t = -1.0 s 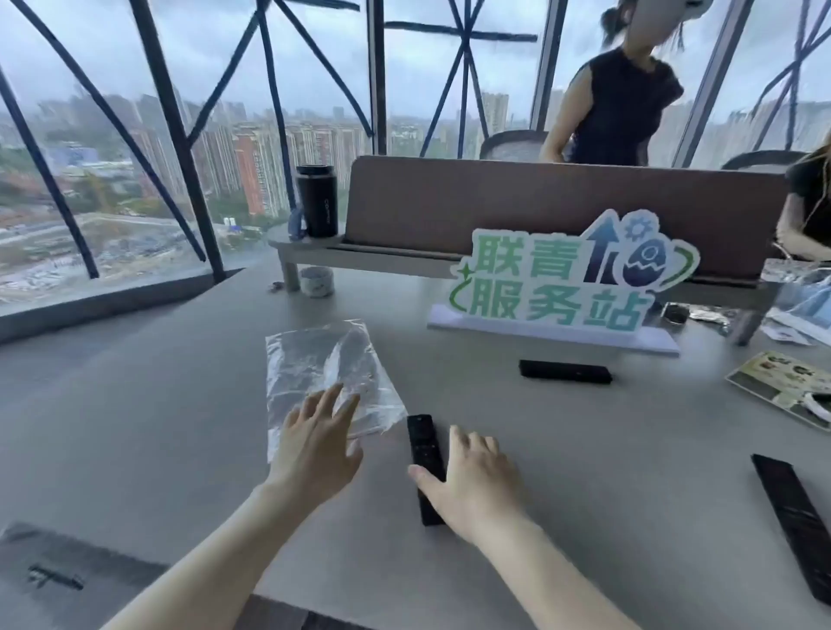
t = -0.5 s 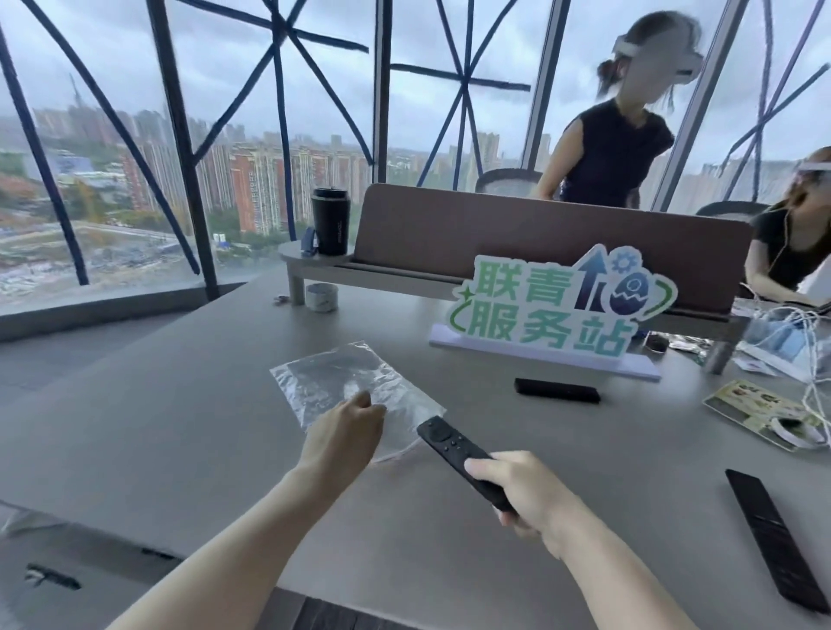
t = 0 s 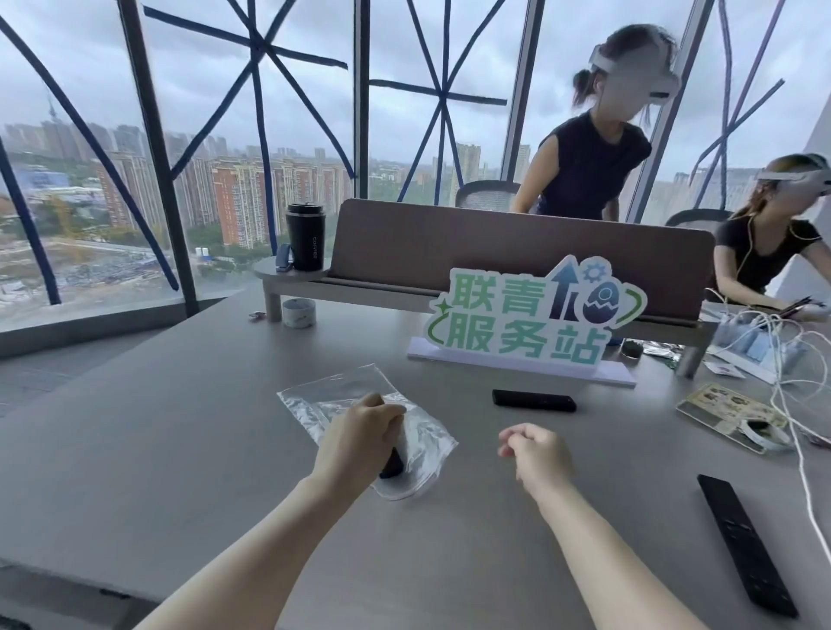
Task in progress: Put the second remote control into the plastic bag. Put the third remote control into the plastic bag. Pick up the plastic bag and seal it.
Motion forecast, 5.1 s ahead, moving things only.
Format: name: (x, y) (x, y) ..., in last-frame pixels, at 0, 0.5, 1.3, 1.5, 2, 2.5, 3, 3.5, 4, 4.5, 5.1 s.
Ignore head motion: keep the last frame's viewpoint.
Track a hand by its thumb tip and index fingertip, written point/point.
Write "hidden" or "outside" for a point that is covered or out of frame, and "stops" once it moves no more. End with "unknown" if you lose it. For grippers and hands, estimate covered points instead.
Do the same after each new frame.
clear plastic zip bag: (367, 426) (376, 423) (366, 423) (369, 429) (380, 441) (376, 443) (373, 451) (421, 403) (489, 453) (536, 429) (530, 441)
black remote control: (534, 400) (534, 400) (416, 450) (416, 449) hidden hidden hidden hidden hidden hidden hidden
long black remote control: (745, 542) (745, 542) (745, 542) (745, 542) (710, 518) (461, 483) (423, 476) hidden hidden hidden hidden
left hand: (400, 414)/(406, 418) (409, 409)/(421, 403) (404, 418)/(411, 414) (405, 428)/(411, 429) (461, 453)/(469, 452) (434, 443)/(441, 439) (410, 484)/(422, 455) (350, 349)/(360, 339) (417, 332)/(423, 307) (460, 317)/(461, 315) (495, 317)/(499, 323)
right hand: (518, 444)/(497, 439) (533, 401)/(539, 389) (432, 460)/(425, 444) (536, 478)/(524, 474) (723, 554)/(728, 524) (460, 492)/(454, 465) (460, 462)/(457, 449) (511, 353)/(487, 351) (576, 302)/(564, 301) (627, 308)/(627, 301) (510, 314)/(515, 321)

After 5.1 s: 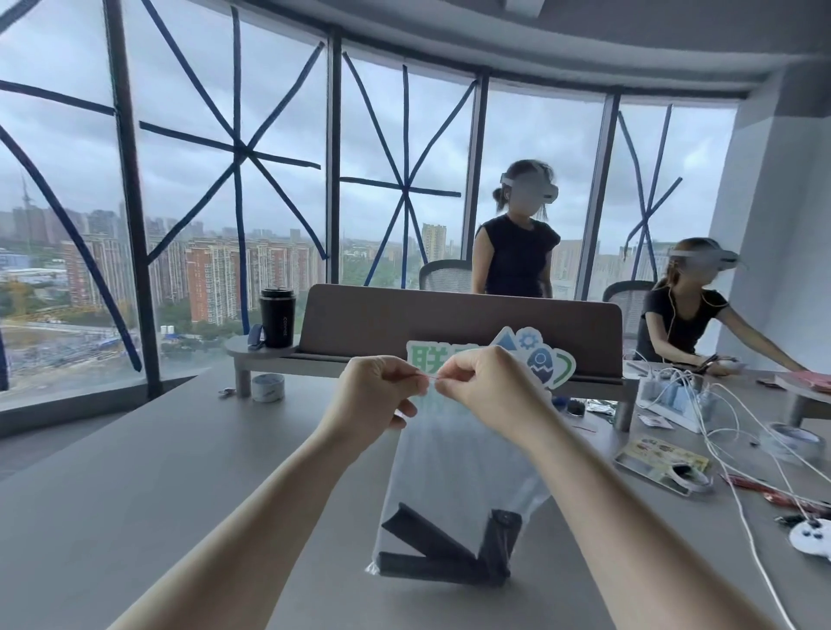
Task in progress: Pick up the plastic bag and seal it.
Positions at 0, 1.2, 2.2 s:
clear plastic zip bag: (454, 481) (395, 468) (314, 373)
left hand: (422, 381)/(426, 386) (344, 361)/(349, 364) (254, 328)/(258, 324)
right hand: (434, 378)/(440, 383) (469, 385)/(480, 400) (351, 325)/(363, 345)

